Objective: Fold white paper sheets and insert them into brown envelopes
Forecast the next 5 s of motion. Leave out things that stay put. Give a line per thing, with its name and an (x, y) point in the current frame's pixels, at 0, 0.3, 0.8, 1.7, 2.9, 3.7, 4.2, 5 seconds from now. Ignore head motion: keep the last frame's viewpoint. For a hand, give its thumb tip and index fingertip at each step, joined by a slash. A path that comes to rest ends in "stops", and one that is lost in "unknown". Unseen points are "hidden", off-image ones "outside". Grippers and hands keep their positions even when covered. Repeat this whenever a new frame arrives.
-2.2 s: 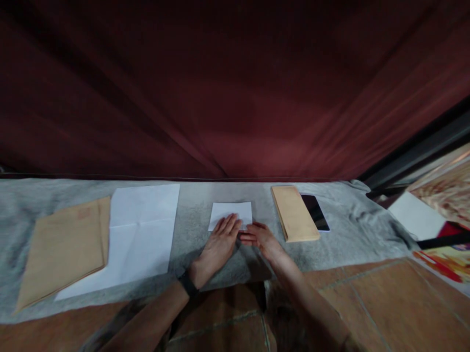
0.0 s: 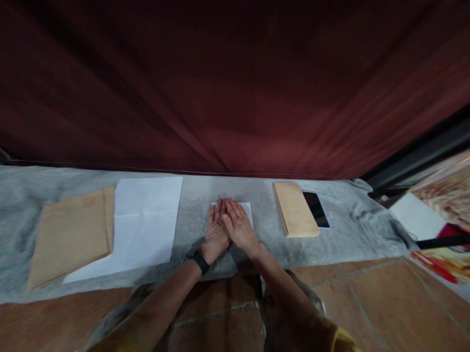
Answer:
left hand: (230, 222)/(233, 205) (227, 222)/(229, 205) (227, 219)/(219, 203) (228, 224)/(225, 206) (239, 250)/(238, 228) (239, 244)/(236, 223) (236, 222)/(235, 206) (230, 221)/(223, 204)
right hand: (226, 215)/(227, 202) (226, 215)/(227, 204) (236, 216)/(239, 203) (246, 216)/(248, 202) (239, 231)/(235, 217) (244, 223)/(244, 208) stops

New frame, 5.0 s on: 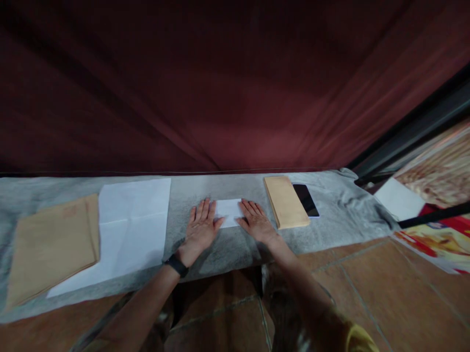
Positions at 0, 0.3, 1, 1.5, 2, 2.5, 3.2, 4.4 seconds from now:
left hand: (222, 219)/(214, 203) (224, 220)/(213, 203) (220, 218)/(212, 203) (226, 226)/(233, 216) (219, 221)/(218, 207) (220, 222)/(217, 206) (222, 220)/(223, 206) (226, 222)/(224, 207)
right hand: (238, 221)/(240, 204) (239, 219)/(241, 203) (233, 219)/(234, 206) (233, 220)/(234, 205) (235, 219)/(237, 204) (240, 215)/(237, 204) (229, 221)/(228, 207) (241, 210)/(238, 212)

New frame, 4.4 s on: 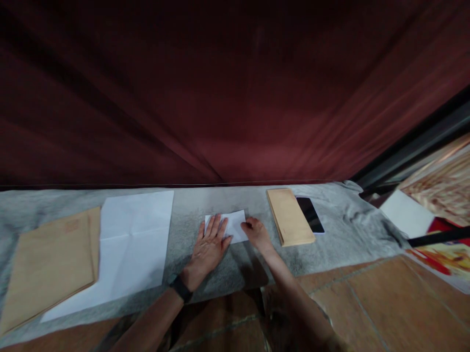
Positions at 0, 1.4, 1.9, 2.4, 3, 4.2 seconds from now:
small folded white paper: (226, 228) (229, 212) (228, 211) (225, 212) (227, 215) (230, 222)
left hand: (229, 237)/(227, 221) (230, 227)/(226, 225) (230, 225)/(228, 223) unknown
right hand: (244, 224)/(241, 227) (249, 213)/(253, 218) (246, 216)/(249, 220) (247, 213)/(248, 219) (243, 223)/(243, 224) (247, 225)/(249, 226)

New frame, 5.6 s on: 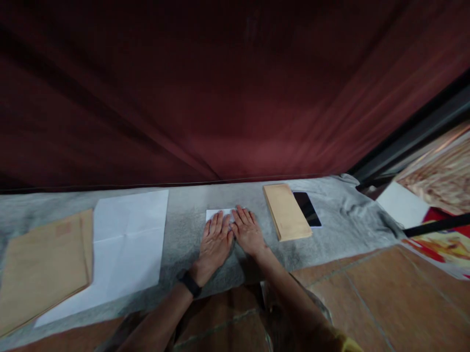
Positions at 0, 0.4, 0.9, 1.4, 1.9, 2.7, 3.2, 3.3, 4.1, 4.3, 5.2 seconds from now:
left hand: (229, 232)/(228, 217) (226, 227)/(225, 212) (229, 228)/(225, 212) (229, 228)/(226, 212) (228, 228)/(227, 213) (230, 230)/(225, 214) (228, 230)/(222, 214) (225, 230)/(222, 214) (225, 230)/(215, 214) (226, 230)/(215, 214) (218, 219)/(219, 217)
right hand: (232, 225)/(232, 212) (232, 227)/(233, 212) (236, 226)/(239, 212) (236, 225)/(237, 212) (232, 226)/(231, 213) (236, 225)/(240, 209) (233, 225)/(234, 210) (229, 228)/(228, 214) (247, 220)/(247, 215) (247, 218)/(245, 215) (238, 224)/(234, 210)

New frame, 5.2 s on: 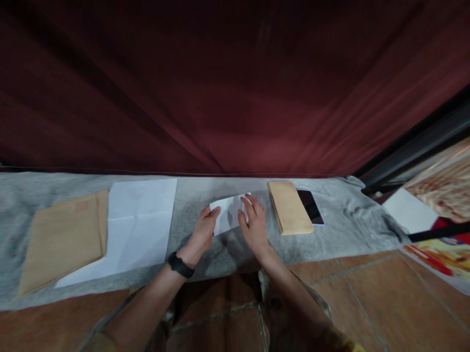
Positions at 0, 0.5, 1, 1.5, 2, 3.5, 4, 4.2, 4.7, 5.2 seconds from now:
left hand: (223, 207)/(224, 206) (217, 209)/(216, 200) (240, 238)/(233, 219) (241, 241)/(233, 220) (229, 235)/(227, 217) (217, 235)/(223, 222) (213, 249)/(220, 241) (215, 243)/(219, 244) (218, 266)/(220, 272) (229, 217)/(231, 211)
right hand: (242, 213)/(239, 201) (251, 215)/(248, 216) (252, 214)/(251, 213) (252, 215)/(254, 212) (231, 221)/(230, 208) stops

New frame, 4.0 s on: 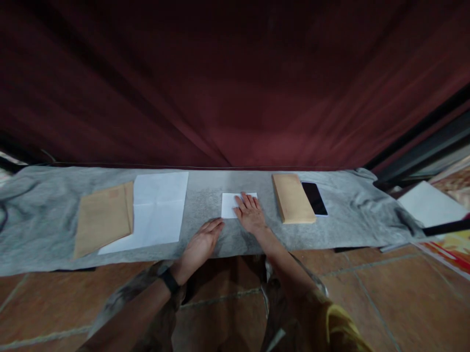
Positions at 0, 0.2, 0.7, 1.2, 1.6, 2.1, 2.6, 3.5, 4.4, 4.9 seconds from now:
left hand: (219, 233)/(226, 226) (221, 227)/(225, 229) (223, 246)/(225, 251) (233, 205)/(235, 200) (236, 209)/(231, 196) (236, 210)/(232, 196) (235, 210)/(231, 196) (235, 211)/(231, 196) (235, 210)/(230, 196) (224, 198)/(220, 186)

